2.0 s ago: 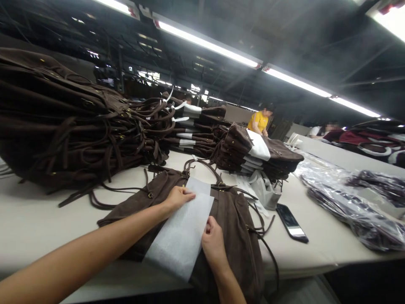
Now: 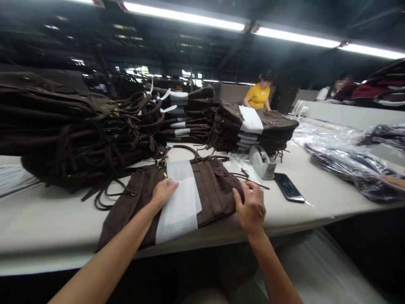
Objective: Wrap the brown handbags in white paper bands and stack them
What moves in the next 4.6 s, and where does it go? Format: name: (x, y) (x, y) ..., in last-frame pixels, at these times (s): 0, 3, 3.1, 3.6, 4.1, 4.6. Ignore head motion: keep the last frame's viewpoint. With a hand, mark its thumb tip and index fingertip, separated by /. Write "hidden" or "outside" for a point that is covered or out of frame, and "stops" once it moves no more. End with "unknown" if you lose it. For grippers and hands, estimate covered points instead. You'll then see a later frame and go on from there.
left hand: (178, 183)/(175, 185) (172, 195)/(170, 202) (172, 195)/(170, 203) (174, 202)/(177, 201) (176, 206)/(178, 205) (174, 197)/(176, 200)
right hand: (235, 191)/(238, 185) (191, 199)/(202, 208) (191, 198)/(202, 207) (189, 195)/(199, 205) (189, 195)/(195, 203) (190, 196)/(193, 202)

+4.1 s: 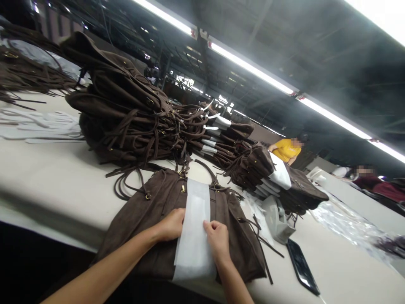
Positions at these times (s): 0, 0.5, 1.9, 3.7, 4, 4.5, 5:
white paper band: (195, 230) (194, 231) (198, 227) (199, 236) (198, 234) (197, 235) (201, 235)
left hand: (195, 231)/(195, 230) (196, 220)/(194, 223) (200, 223)/(201, 216) (202, 205)/(196, 214) (203, 207)/(193, 213) (200, 207)/(194, 214) (204, 206)/(198, 211)
right hand: (205, 222)/(208, 235) (203, 223)/(205, 232) (216, 185)/(215, 189) (208, 233)/(209, 236) (208, 232)/(210, 233) (216, 228)/(215, 229) (210, 238)/(207, 231)

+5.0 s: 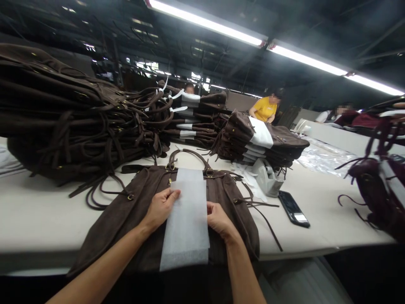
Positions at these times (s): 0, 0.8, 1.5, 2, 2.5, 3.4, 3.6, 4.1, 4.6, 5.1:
piece of clear tape: hidden hidden hidden hidden hidden hidden hidden (275, 173) (278, 187) (262, 181)
left hand: (181, 191)/(180, 198) (180, 193)/(177, 201) (180, 197)/(175, 200) (179, 196)/(176, 200) (185, 203)/(191, 196) (191, 218)/(196, 200) (190, 218)/(195, 200) (192, 221)/(195, 200) (192, 219)/(195, 199) (198, 221)/(196, 200)

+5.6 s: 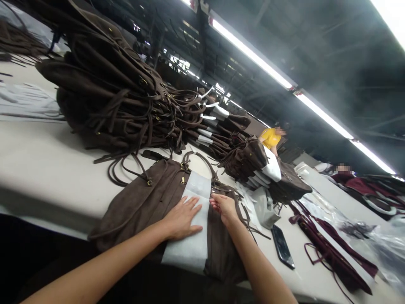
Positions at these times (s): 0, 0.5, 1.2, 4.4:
piece of clear tape: (208, 200) (200, 201) (201, 200) hidden
left hand: (202, 230)/(202, 206) (201, 229)/(202, 206) (201, 230)/(203, 206) (194, 220)/(195, 197)
right hand: (212, 194)/(212, 197) (203, 193)/(205, 194) (201, 196)/(207, 200) unknown

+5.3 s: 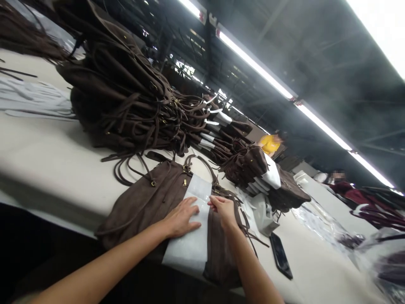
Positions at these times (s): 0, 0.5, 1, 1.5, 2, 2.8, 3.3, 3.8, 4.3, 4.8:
piece of clear tape: (206, 199) (196, 199) (195, 201) (198, 206) hidden hidden hidden hidden hidden hidden
piece of clear tape: hidden hidden hidden hidden hidden hidden (274, 213) (275, 225) (271, 230) (205, 202)
left hand: (198, 226)/(198, 216) (198, 224)/(198, 217) (197, 225)/(199, 216) (197, 225)/(201, 216) (197, 223)/(199, 215) (197, 220)/(196, 214) (196, 220)/(195, 213) (195, 220)/(195, 213) (198, 221)/(196, 214) (195, 215)/(200, 216)
right hand: (210, 196)/(209, 199) (198, 194)/(201, 195) (195, 195)/(203, 197) (195, 207)/(201, 209) (201, 204)/(196, 197) (276, 211)/(275, 216) (276, 212)/(275, 215) (278, 224)/(275, 229) (273, 228)/(271, 233) (214, 201)/(213, 203)

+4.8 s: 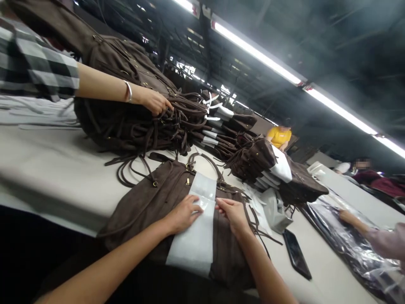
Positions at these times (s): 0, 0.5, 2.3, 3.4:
piece of clear tape: (209, 201) (197, 198) (196, 202) hidden
left hand: (200, 214)/(204, 215) (189, 210)/(193, 209) (191, 211)/(193, 211) (191, 215)/(193, 213)
right hand: (217, 199)/(217, 202) (196, 191)/(199, 193) unknown

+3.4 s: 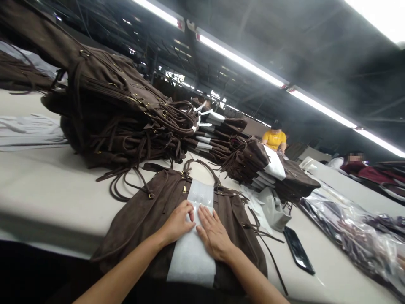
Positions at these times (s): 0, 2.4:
brown handbag: (187, 230) (244, 156)
white paper band: (196, 232) (190, 171)
right hand: (198, 228)/(198, 211) (249, 236)/(244, 218)

